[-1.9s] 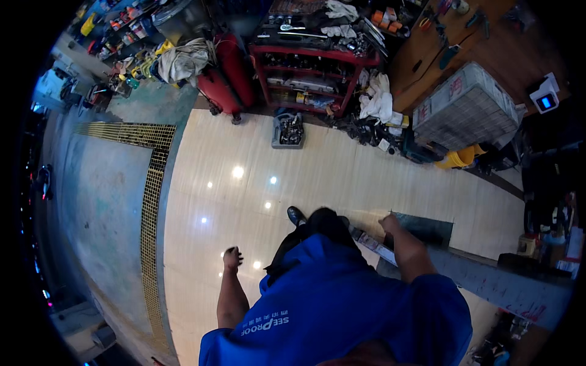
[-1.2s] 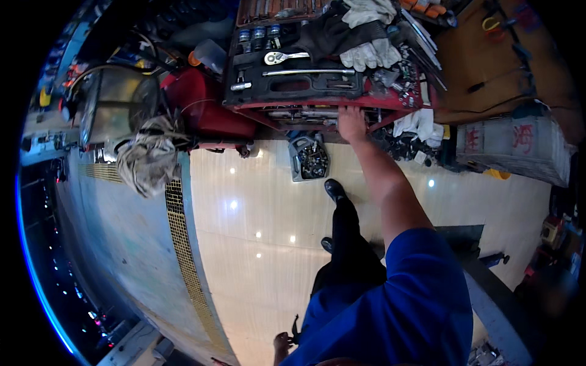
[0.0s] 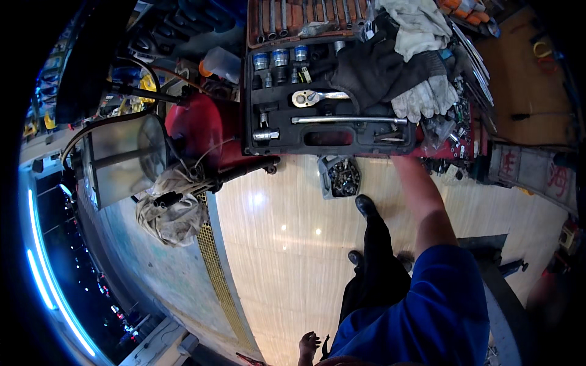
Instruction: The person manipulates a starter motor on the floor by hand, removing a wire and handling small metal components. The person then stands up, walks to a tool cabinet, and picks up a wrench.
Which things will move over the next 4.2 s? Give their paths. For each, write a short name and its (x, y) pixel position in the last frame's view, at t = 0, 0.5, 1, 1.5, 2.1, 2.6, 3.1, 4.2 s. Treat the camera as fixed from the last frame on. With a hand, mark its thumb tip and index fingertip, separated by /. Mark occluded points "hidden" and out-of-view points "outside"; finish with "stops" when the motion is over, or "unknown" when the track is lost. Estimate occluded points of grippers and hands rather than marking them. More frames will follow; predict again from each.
large silver adjustable wrench: hidden hidden (363, 166) (302, 289) outside outside outside outside
left hand: (315, 334)/(314, 332) (316, 330)/(315, 329) (324, 318)/(323, 315) (342, 328)/(344, 324) outside outside (393, 338)/(396, 334) outside/(431, 363)
right hand: (390, 129)/(390, 125) (369, 117)/(367, 114) (364, 163)/(364, 153) (327, 294)/(323, 289) outside outside outside outside

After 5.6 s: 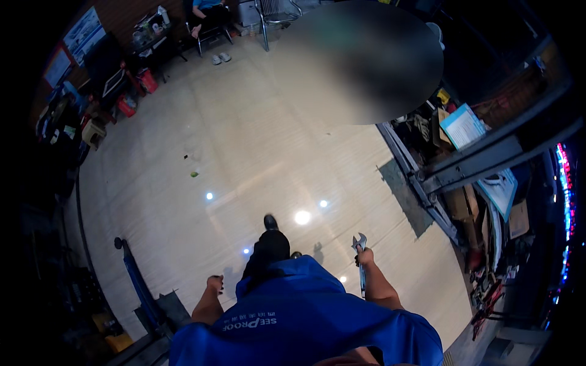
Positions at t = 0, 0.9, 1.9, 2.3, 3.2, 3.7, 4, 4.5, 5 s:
large silver adjustable wrench: (362, 264) (347, 157) (348, 86) (341, 71) (341, 35) (336, 30) (339, 30) (360, 26) (363, 25)
left hand: (223, 275)/(222, 279) (248, 118)/(244, 120) (250, 73)/(248, 78) (278, 40)/(275, 43) (274, 24)/(272, 28) (311, 4)/(309, 6) (324, 8)/(323, 10) (339, 2)/(336, 4) (375, 21)/(373, 23)
right hand: (358, 245)/(357, 251) (341, 149)/(344, 159) (342, 83)/(345, 88) (338, 67)/(338, 71) (339, 32)/(339, 37) (338, 30)/(335, 32) (341, 29)/(337, 31) (363, 26)/(360, 28) (365, 25)/(362, 26)

